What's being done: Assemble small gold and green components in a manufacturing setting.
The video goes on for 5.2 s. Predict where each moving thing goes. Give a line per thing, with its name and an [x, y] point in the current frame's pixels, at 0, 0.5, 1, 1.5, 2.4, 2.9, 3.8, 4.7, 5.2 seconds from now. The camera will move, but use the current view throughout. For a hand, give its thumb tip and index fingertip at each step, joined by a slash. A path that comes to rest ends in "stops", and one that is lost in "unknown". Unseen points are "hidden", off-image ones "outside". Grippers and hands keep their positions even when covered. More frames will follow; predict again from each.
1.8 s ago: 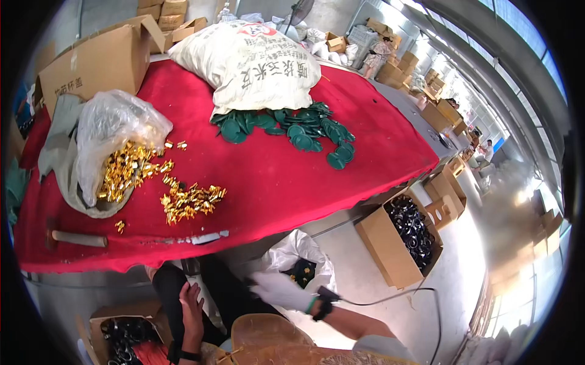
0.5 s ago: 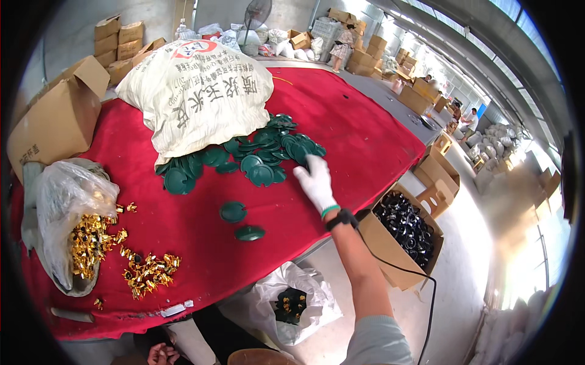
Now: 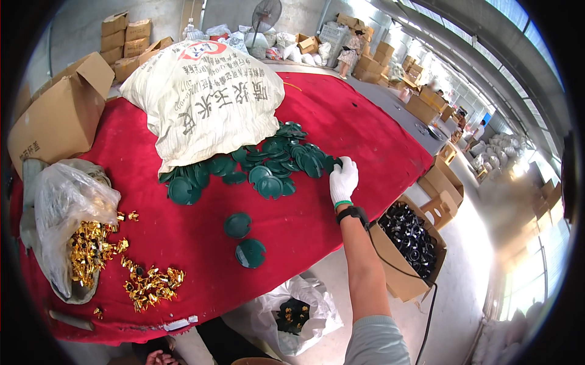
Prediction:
stack of green plastic discs: hidden hidden hidden [316, 182] [272, 186] [224, 318] [209, 364] outside outside
left hand: [158, 359]/[161, 351] [154, 359]/[159, 349] [151, 360]/[156, 348] [155, 359]/[161, 348] [224, 361]/[230, 353] [197, 307]/[224, 297] [196, 353]/[209, 346] [195, 357]/[207, 349] [196, 364]/[214, 355]
right hand: [339, 166]/[342, 160] [305, 175]/[319, 151] [302, 181]/[312, 156] [310, 188]/[322, 181] [270, 193]/[280, 179] [227, 326]/[227, 310] outside outside/[202, 363] outside/[195, 363]

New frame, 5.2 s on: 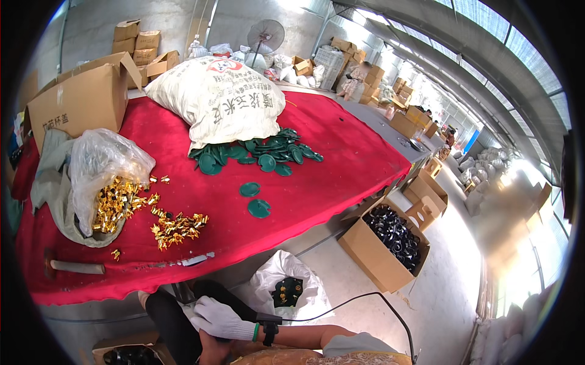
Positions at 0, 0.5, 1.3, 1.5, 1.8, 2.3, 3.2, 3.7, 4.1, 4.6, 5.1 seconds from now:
stack of green plastic discs: [210, 327] [207, 327] [207, 328] [196, 330] [167, 328] [180, 315] [177, 321] [179, 319] [179, 324] stops
small gold clip: hidden hidden hidden hidden hidden hidden hidden [187, 302] [188, 317] [190, 322] [186, 319]
left hand: [201, 312]/[219, 302] [193, 313]/[208, 305] [192, 311]/[207, 306] [177, 314]/[196, 307] [158, 320]/[165, 308] [169, 308]/[177, 300] [174, 321]/[177, 305] [169, 315]/[181, 302] [170, 317]/[182, 307] [180, 313]/[187, 310] [183, 315]/[184, 309]
right hand: [195, 319]/[199, 314] [208, 334]/[188, 306] [221, 349]/[193, 308] [208, 348]/[183, 311] [193, 342]/[169, 302] outside/[207, 359] [212, 227]/[199, 208] [191, 308]/[180, 298] [197, 318]/[181, 311] [196, 322]/[185, 319] [189, 322]/[183, 312]

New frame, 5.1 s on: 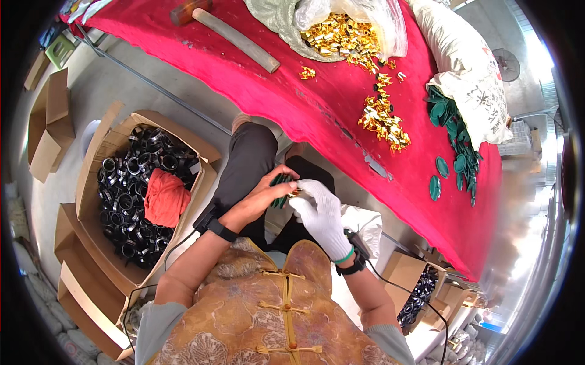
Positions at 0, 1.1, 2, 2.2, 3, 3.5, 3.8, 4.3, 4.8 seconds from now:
stack of green plastic discs: [281, 191] [278, 194] [280, 196] [276, 189] [295, 192] [302, 203] [293, 195] [280, 191] [281, 203]
small gold clip: [294, 193] [294, 198] [292, 196] [291, 190] [305, 180] [311, 191] [303, 193] [291, 195] [290, 210]
left hand: [295, 186]/[297, 180] [284, 181]/[298, 171] [281, 175]/[298, 176] [279, 179]/[290, 170] [292, 195]/[302, 173] [316, 202]/[313, 182] [306, 213]/[306, 179] [294, 209]/[293, 182] [293, 231]/[300, 197]
right hand: [294, 199]/[302, 186] [287, 204]/[294, 189] [278, 215]/[297, 180] [270, 218]/[303, 172] [276, 212]/[294, 177] [279, 216]/[315, 178] [272, 215]/[319, 177] [262, 214]/[302, 178] [291, 225]/[297, 201]

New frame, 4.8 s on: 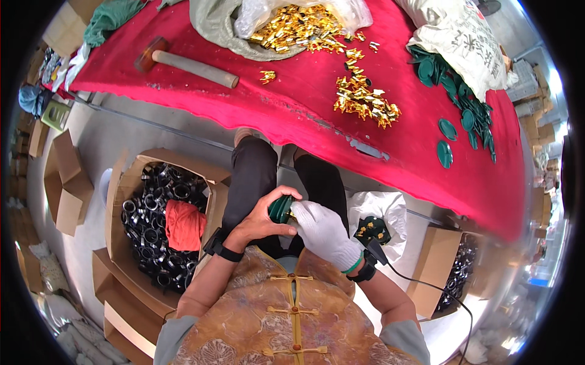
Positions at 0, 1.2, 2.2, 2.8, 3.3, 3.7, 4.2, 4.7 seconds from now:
stack of green plastic discs: [281, 209] [285, 214] [280, 204] [282, 207] [271, 200] [281, 208] [283, 234] [285, 258]
small gold clip: [292, 214] [296, 216] [293, 210] [296, 208] hidden hidden hidden [298, 261]
left hand: [297, 234]/[299, 199] [301, 241]/[304, 197] [297, 221]/[298, 193] [301, 230]/[296, 195] [280, 216]/[281, 190] [292, 223]/[294, 201] [302, 258]/[300, 221] [310, 285]/[303, 241]
right hand: [297, 228]/[295, 203] [296, 207]/[298, 217] [294, 221]/[300, 214] [293, 218]/[297, 206] [284, 199]/[287, 211] [291, 228]/[294, 213] [295, 241]/[298, 244] [297, 270]/[297, 248]

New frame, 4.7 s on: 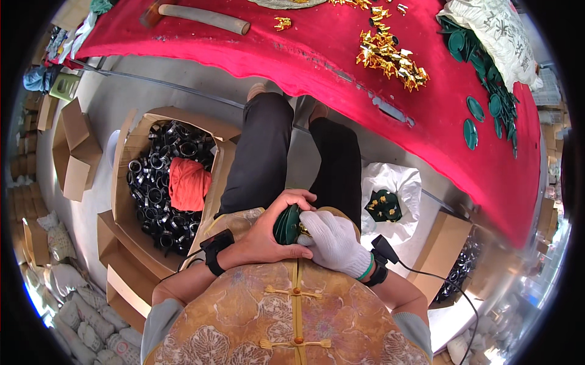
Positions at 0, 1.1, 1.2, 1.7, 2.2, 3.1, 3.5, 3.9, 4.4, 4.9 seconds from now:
stack of green plastic discs: [288, 224] [290, 226] [290, 227] [288, 217] [293, 220] [288, 213] [293, 225] [286, 212] [297, 224] [293, 232]
left hand: [312, 258]/[310, 207] [313, 259]/[317, 202] [314, 256]/[316, 203] [309, 253]/[310, 195] [311, 249]/[315, 199] [311, 249]/[310, 194] [313, 255]/[318, 200] [309, 249]/[309, 193] [310, 251]/[322, 207] [317, 270]/[325, 206]
right hand: [300, 239]/[302, 214] [300, 238]/[304, 216] [298, 229]/[304, 215] [303, 236]/[306, 212] [308, 210]/[301, 223] [302, 226]/[308, 204] [303, 219]/[300, 217] [302, 230]/[306, 206] [313, 212]/[306, 222] [303, 244]/[307, 215]

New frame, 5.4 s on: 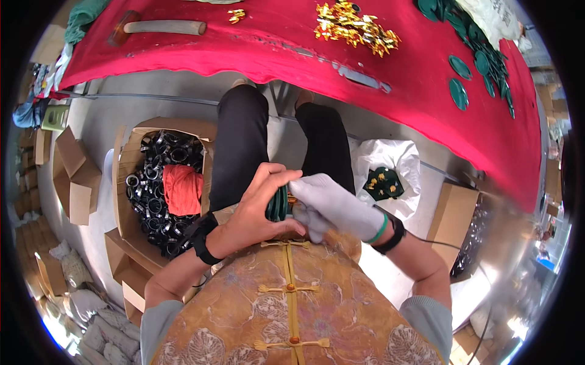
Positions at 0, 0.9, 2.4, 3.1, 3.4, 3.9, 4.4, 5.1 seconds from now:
stack of green plastic discs: [277, 203] [274, 212] [279, 192] [282, 196] [268, 183] [269, 182] [275, 183] [280, 179]
small gold clip: hidden hidden hidden hidden hidden [378, 69] [295, 190] [302, 190]
left hand: [306, 235]/[302, 176] [299, 240]/[295, 186] [288, 182]/[295, 169] [279, 167]/[298, 162] [270, 169]/[281, 161] [266, 165]/[282, 160] [272, 169]/[298, 165] [287, 169]/[296, 166]
right hand: [295, 196]/[289, 204] [290, 196]/[286, 208] [324, 192]/[317, 195] [288, 211]/[284, 169] [336, 128]/[349, 92] [383, 72]/[382, 62] [303, 189]/[296, 180] [302, 189]/[298, 184]

